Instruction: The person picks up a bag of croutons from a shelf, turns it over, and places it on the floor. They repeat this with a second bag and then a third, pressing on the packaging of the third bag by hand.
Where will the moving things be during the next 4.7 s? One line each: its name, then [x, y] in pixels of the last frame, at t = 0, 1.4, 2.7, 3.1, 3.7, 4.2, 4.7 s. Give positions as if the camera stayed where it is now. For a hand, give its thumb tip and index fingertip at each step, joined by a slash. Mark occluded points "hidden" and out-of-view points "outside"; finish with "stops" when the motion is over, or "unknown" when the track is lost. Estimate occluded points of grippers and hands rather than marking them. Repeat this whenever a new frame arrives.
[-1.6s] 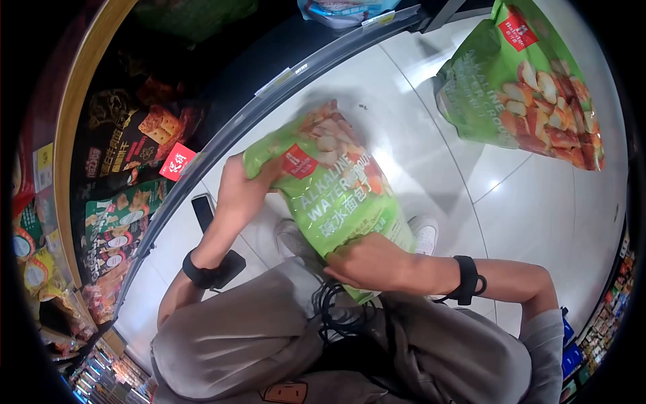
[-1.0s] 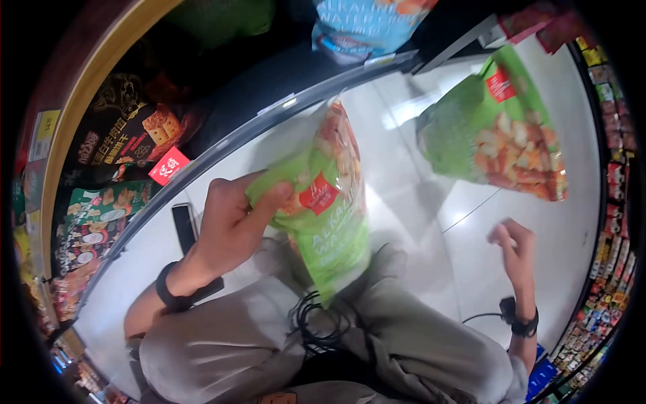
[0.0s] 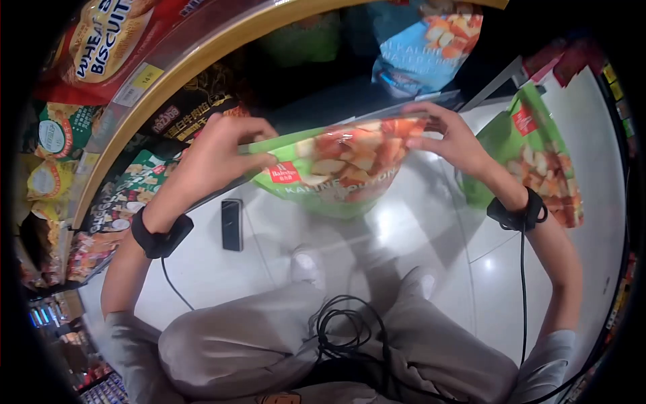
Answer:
green bag of croutons: [338, 167] [358, 178] [371, 181] [375, 182] [380, 183] [387, 183] [388, 179]
left hand: [281, 161]/[274, 144] [395, 130]/[387, 124] [387, 136]/[386, 129] [388, 148]/[384, 135] [368, 154]/[363, 149] [387, 156]/[379, 145] [385, 152]/[381, 146]
right hand: [410, 141]/[407, 110] [404, 127]/[399, 124] [403, 141]/[398, 133] [410, 144]/[409, 142] [407, 156]/[408, 144] [402, 155]/[405, 147] [402, 157]/[402, 145]

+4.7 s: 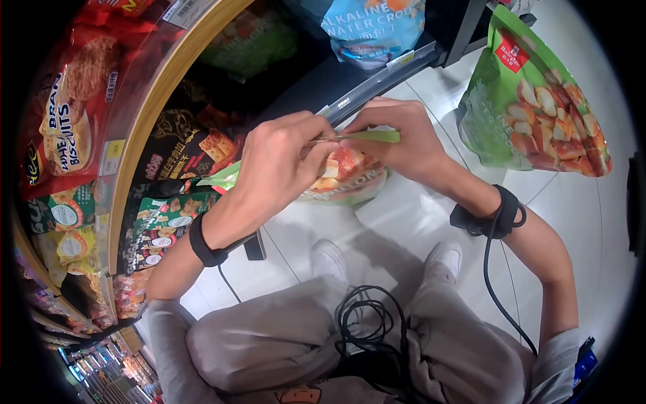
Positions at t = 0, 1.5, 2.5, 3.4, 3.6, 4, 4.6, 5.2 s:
green bag of croutons: [341, 172] [344, 174] [336, 190] [345, 191] [350, 184] [362, 174] [357, 181] [356, 182]
left hand: [330, 144]/[323, 138] [302, 177]/[293, 170] [316, 176]/[312, 170] [327, 182]/[319, 179] [325, 182]/[319, 175] [295, 188]/[286, 174] [308, 203]/[314, 199] [315, 202]/[311, 200]
right hand: [352, 143]/[349, 130] [400, 156]/[395, 137] [359, 175]/[351, 164] [372, 175]/[368, 166] [395, 164]/[386, 153] [439, 146]/[434, 136] [379, 199]/[359, 183] [361, 195]/[356, 184]

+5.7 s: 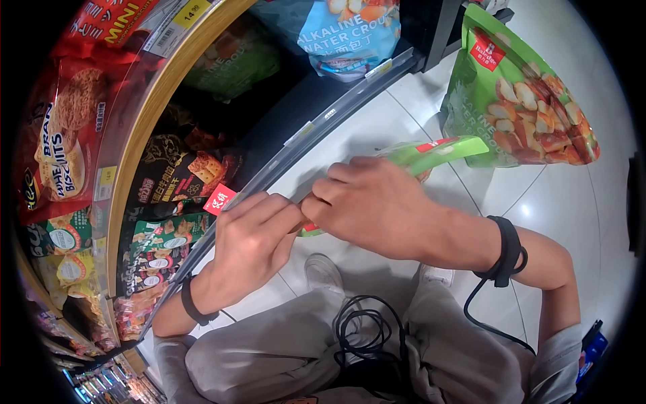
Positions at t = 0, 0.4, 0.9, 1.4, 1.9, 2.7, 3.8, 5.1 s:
green bag of croutons: [348, 192] [333, 202] [345, 197] [354, 198] [361, 180] [335, 181] [331, 184] [327, 184]
left hand: [295, 222]/[298, 218] [284, 217]/[286, 201] [291, 224]/[290, 208] [290, 232]/[291, 220] [304, 220]/[299, 186] [276, 221]/[267, 203] [238, 223]/[240, 210] [277, 218]/[273, 203]
right hand: [335, 213]/[330, 207] [348, 196]/[346, 188] [342, 210]/[338, 204] [353, 211]/[345, 203] [459, 121]/[456, 73] [405, 151]/[398, 143] [409, 158]/[391, 145] [394, 154]/[389, 148]

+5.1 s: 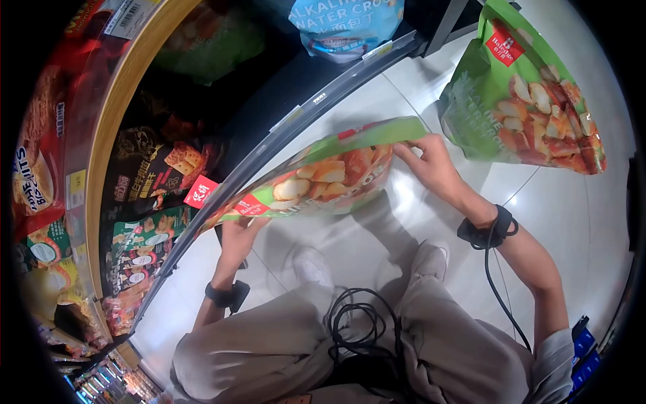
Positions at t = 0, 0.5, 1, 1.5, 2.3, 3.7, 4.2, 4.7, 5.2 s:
green bag of croutons: [318, 177] [318, 171] [318, 139] [368, 185] [367, 195] [366, 193] stops
left hand: [263, 213]/[259, 196] [298, 207]/[295, 193] [301, 211]/[303, 202] [327, 244]/[331, 240] [337, 260]/[342, 257] [328, 253]/[333, 254] stops
right hand: [395, 147]/[390, 139] [396, 171]/[384, 154] [402, 170]/[396, 165] [424, 229]/[420, 227] [419, 243]/[417, 242] [420, 209]/[417, 206] [411, 166]/[408, 164] [418, 167]/[415, 174] [408, 162]/[409, 165]

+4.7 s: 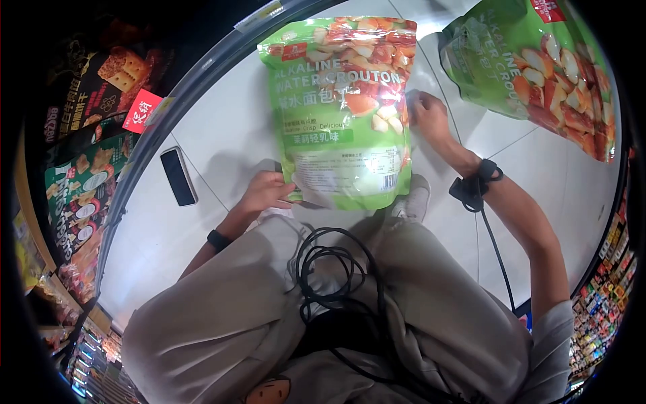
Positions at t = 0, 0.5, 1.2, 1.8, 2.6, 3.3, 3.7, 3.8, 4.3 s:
green bag of croutons: [341, 111] [340, 110] [342, 108] [342, 109] [359, 120] [361, 117] [361, 115] [362, 111] [351, 92]
left hand: [294, 182]/[297, 182] [295, 183]/[297, 184] [294, 183]/[297, 183] [293, 183]/[297, 184] [277, 127]/[276, 124] [297, 67]/[300, 72] [285, 74]/[294, 75] [272, 72]/[282, 71] [215, 100]/[216, 76]
right hand: [412, 93]/[405, 100] [401, 84]/[400, 88] [405, 87]/[400, 91] [406, 83]/[399, 85] [429, 107]/[418, 108] [424, 103]/[413, 109] [436, 108]/[424, 112] [450, 109]/[437, 112] [475, 103]/[477, 79]

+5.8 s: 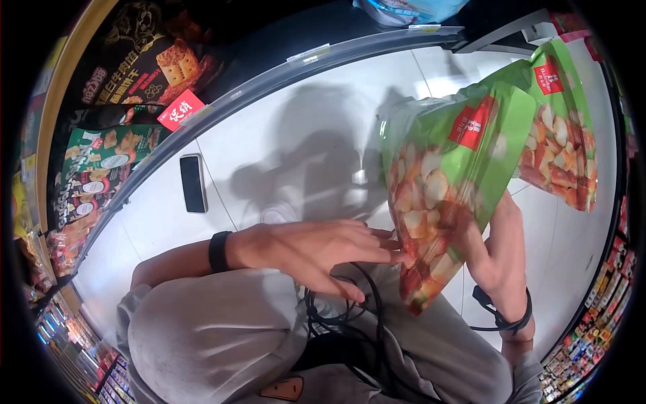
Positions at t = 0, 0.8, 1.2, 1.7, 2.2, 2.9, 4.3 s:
green bag of croutons: [444, 182] [481, 165] [455, 175] [450, 179] [429, 195] [446, 172] [405, 228]
left hand: [357, 299]/[404, 250] [362, 199]/[364, 168] [352, 191]/[357, 174] [350, 190]/[363, 183] [353, 216]/[372, 194] [351, 211]/[360, 200] [296, 157]/[311, 164]
right hand: [459, 211]/[467, 181] [592, 204]/[585, 178] [581, 199]/[569, 171] [559, 210]/[540, 178] [471, 346]/[414, 318] [562, 164]/[538, 150] [499, 276]/[489, 267]

